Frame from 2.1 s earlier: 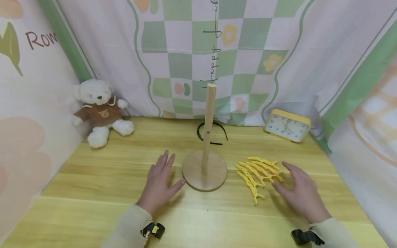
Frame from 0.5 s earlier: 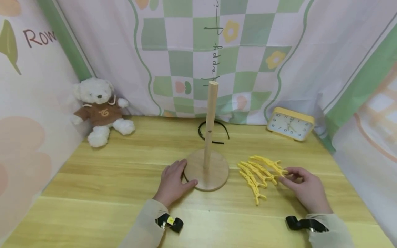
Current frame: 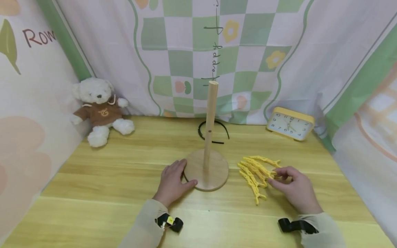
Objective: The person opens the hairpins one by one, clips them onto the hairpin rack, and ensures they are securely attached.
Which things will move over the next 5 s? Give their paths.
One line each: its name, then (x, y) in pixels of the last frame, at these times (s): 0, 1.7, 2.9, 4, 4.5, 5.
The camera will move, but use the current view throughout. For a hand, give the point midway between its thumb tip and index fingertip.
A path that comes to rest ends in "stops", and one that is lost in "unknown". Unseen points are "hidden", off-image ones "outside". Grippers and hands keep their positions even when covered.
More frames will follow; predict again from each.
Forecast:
yellow branch-shaped hairpin: (259, 167) (226, 170) (219, 169) (218, 168) stops
right hand: (278, 177) (247, 181) (237, 177) (236, 175) (235, 175) (233, 174)

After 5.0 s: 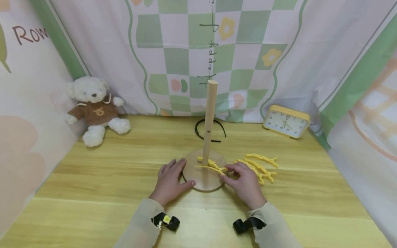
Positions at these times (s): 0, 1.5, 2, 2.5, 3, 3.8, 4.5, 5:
yellow branch-shaped hairpin: (262, 158) (262, 158) (262, 158) (262, 158) (262, 158) (259, 152) (253, 149) (236, 153)
right hand: (230, 173) (230, 169) (244, 165) (260, 159) (277, 156) (281, 158) (274, 158) (259, 163)

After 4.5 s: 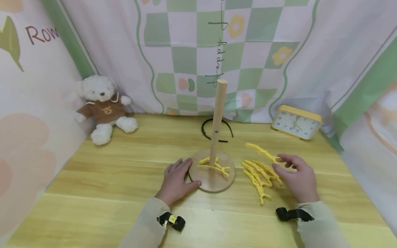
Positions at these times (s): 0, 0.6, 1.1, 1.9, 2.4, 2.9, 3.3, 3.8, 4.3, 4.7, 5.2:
yellow branch-shaped hairpin: (263, 152) (246, 156) (238, 162) (228, 162) (227, 161) (224, 162) (222, 161) (221, 161) (219, 161) stops
right hand: (283, 160) (268, 165) (259, 171) (251, 172) (249, 172) (246, 172) (243, 172) (242, 170) (239, 171) (236, 170) (235, 168)

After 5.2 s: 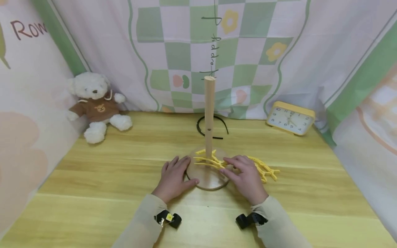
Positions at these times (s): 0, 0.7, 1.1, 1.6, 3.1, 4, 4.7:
yellow branch-shaped hairpin: (264, 166) (264, 166) (264, 166) (264, 166) (241, 158) (230, 157) (224, 155)
right hand: (230, 165) (232, 163) (232, 163) (256, 162) (262, 166) (251, 166) (245, 164)

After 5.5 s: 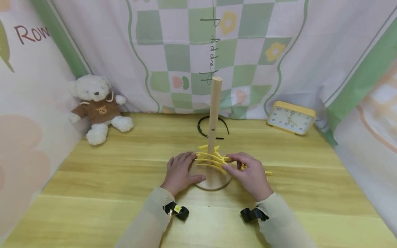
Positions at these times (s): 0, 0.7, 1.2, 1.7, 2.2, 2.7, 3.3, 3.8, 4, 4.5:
yellow branch-shaped hairpin: hidden hidden hidden (254, 165) (254, 165) (256, 165) (261, 158) (254, 151) (249, 150) (236, 148)
right hand: (233, 162) (232, 160) (242, 162) (258, 164) (272, 171) (276, 172) (282, 164) (275, 159) (270, 159) (259, 158)

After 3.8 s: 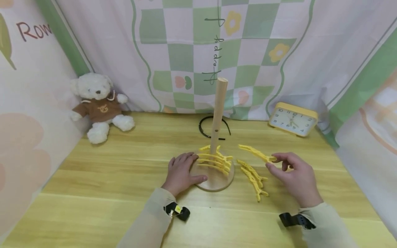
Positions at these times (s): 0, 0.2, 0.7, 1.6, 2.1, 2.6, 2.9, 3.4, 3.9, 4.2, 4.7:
yellow branch-shaped hairpin: (256, 152) (252, 151) (238, 149) (224, 149) (220, 147) stops
yellow branch-shaped hairpin: (252, 171) (252, 171) (252, 171) (252, 171) (252, 171) (252, 171) (252, 171) (252, 171) (252, 171) (255, 173) (260, 162)
right hand: (277, 161) (273, 161) (262, 160) (245, 158) (240, 157) (236, 156) (240, 155) (261, 168) (270, 178) (274, 178) (279, 163)

